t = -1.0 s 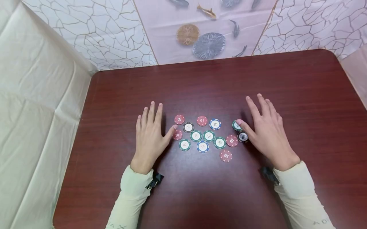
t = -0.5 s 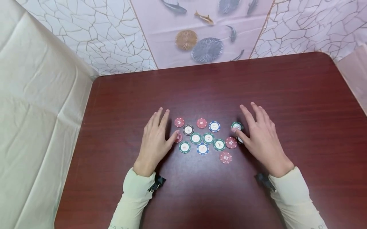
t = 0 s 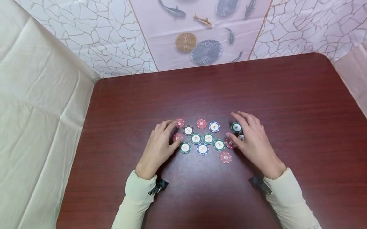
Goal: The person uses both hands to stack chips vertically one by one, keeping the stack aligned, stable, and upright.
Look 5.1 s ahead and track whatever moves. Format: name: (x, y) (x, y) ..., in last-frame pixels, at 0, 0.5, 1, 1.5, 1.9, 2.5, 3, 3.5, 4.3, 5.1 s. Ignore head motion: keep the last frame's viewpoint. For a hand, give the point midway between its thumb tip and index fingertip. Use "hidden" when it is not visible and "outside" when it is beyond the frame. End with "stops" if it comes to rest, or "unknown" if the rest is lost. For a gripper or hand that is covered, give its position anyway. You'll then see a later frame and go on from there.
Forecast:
green poker chip: (196, 139) (196, 139) (196, 139) (196, 139) (196, 139) (196, 139) (196, 139) (196, 139) (203, 139) (206, 138)
left hand: (182, 130) (190, 135) (195, 136) (198, 137) (200, 139) (200, 138) (199, 140) (198, 139) (205, 138) (208, 138)
right hand: (232, 125) (223, 132) (218, 136) (213, 138) stops

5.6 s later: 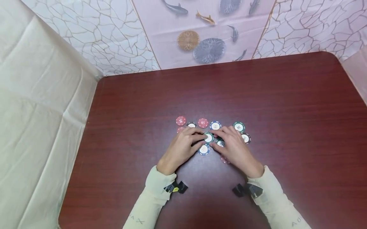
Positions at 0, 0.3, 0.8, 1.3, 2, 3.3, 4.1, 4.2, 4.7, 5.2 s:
red poker chip: (203, 123) (203, 123) (203, 123) (203, 123) (204, 124) (205, 135) (205, 136) stops
left hand: (210, 140) (209, 134) (206, 121) (207, 123) (208, 123) (209, 135) stops

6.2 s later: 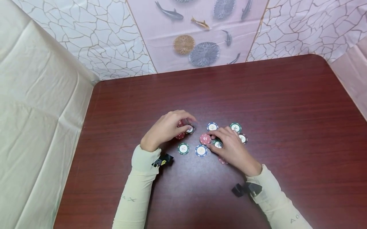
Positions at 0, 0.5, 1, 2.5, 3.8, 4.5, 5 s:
red poker chip: (180, 123) (180, 123) (179, 122) (178, 124) (197, 135) (202, 138) (205, 139)
left hand: (197, 125) (186, 120) (184, 121) (183, 124) (201, 135) (206, 138) (209, 138)

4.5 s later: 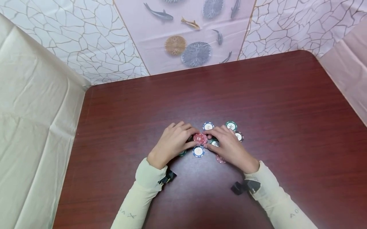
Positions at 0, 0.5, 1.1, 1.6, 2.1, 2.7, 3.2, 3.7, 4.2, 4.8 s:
left hand: (203, 137) (205, 138) (206, 136) (192, 128) (179, 135) (180, 137) stops

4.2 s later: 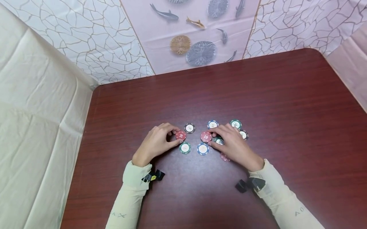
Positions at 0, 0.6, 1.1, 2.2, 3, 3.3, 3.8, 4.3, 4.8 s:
red poker chip: (181, 135) (181, 136) (185, 136) (201, 137) (206, 136) stops
left hand: (184, 136) (184, 137) (188, 136) (202, 136) (206, 137) (208, 136) (208, 134) (199, 127) (194, 126)

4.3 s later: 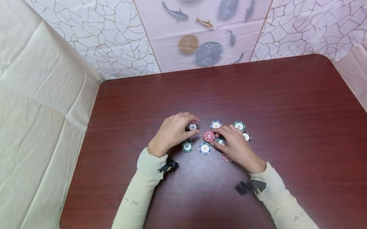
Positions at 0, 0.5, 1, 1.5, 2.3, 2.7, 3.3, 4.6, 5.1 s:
black poker chip: (193, 127) (193, 127) (193, 127) (193, 127) (193, 127) (193, 129) (196, 132) (207, 136) (208, 136)
left hand: (202, 127) (197, 125) (197, 126) (197, 127) (198, 127) (198, 129) (201, 133) (212, 136) (213, 136)

